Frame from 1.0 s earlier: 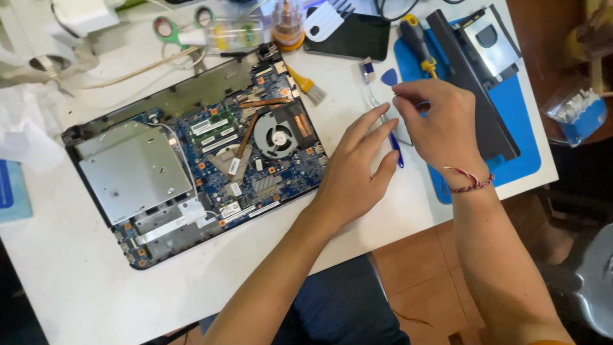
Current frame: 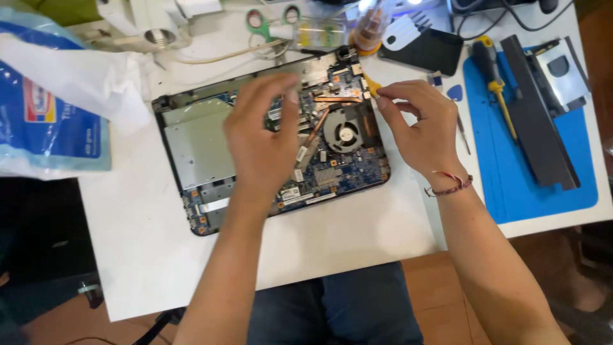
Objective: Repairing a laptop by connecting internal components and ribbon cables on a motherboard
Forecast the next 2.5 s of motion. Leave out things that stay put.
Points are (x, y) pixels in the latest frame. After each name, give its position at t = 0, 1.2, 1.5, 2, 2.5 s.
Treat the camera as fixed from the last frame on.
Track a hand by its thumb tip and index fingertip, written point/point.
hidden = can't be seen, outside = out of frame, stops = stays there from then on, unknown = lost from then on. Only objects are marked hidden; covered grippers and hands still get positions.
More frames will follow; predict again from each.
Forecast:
open laptop with exposed motherboard: (273, 142) (268, 156) (266, 162) (271, 161) (271, 150)
left hand: (292, 93)/(301, 77) (143, 131)/(132, 99) (141, 136)/(137, 106) (145, 113)/(150, 93) (151, 108)/(161, 90)
right hand: (381, 99)/(380, 91) (352, 111)/(358, 89) (343, 109)/(347, 82) (339, 73)/(335, 57) (338, 66)/(334, 59)

